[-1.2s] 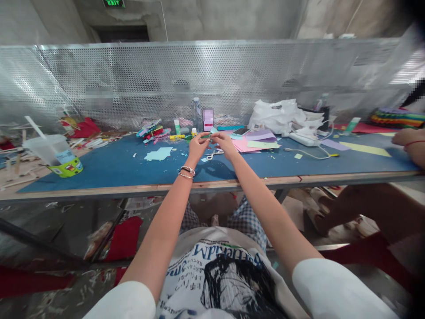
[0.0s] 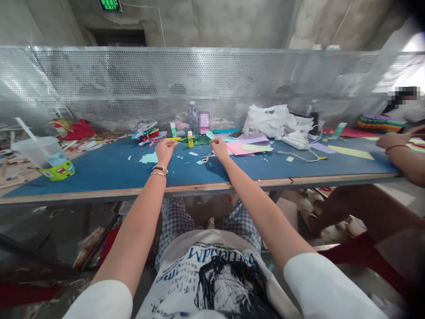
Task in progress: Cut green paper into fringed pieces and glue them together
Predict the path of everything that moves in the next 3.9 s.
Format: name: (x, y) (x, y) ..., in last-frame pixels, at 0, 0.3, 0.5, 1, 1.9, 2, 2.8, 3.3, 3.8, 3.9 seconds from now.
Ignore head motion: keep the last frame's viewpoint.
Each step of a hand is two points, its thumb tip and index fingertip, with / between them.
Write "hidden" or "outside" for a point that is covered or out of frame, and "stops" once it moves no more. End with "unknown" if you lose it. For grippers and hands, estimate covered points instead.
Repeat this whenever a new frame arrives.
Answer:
narrow light green paper strip: (193, 153) (193, 153) (193, 153) (193, 153) hidden hidden hidden (200, 145) stops
left hand: (177, 144)/(176, 144) (180, 150)/(181, 151) (180, 150)/(180, 151) (181, 148)/(182, 149) (203, 141)/(205, 152) (201, 141)/(204, 152) (198, 144)/(201, 151) (197, 144)/(202, 149) (199, 143)/(204, 145) (201, 143)/(205, 145)
right hand: (213, 144)/(211, 142) (203, 156)/(200, 153) (198, 159)/(195, 156) (199, 164)/(200, 161) (209, 141)/(208, 142) (209, 141)/(207, 142) (202, 147)/(199, 146) (203, 147)/(199, 145) (204, 144)/(202, 144) (204, 143)/(203, 144)

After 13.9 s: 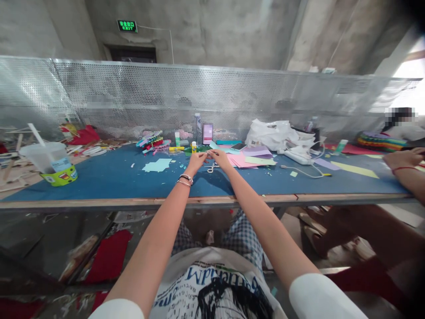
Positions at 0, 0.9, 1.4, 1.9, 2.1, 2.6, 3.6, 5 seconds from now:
small white-handled scissors: (212, 168) (212, 168) (212, 168) (212, 168) (212, 168) (208, 165) (204, 159) (205, 159)
small light green paper piece: (208, 153) (208, 155) (209, 154) (209, 154) (202, 154) (199, 155) (199, 151) (200, 149)
left hand: (208, 154)/(211, 156) (210, 155)/(212, 156) (210, 156)/(211, 160) (208, 155)/(211, 157) (201, 154)/(204, 155) (197, 153)/(200, 153) (195, 152)/(199, 152) (198, 150)/(201, 150)
right hand: (209, 152)/(207, 154) (210, 153)/(208, 153) (209, 152)/(209, 156) (213, 150)/(213, 152) (215, 158)/(220, 154) (212, 170)/(206, 162) (207, 162)/(202, 157) (204, 159)/(200, 153)

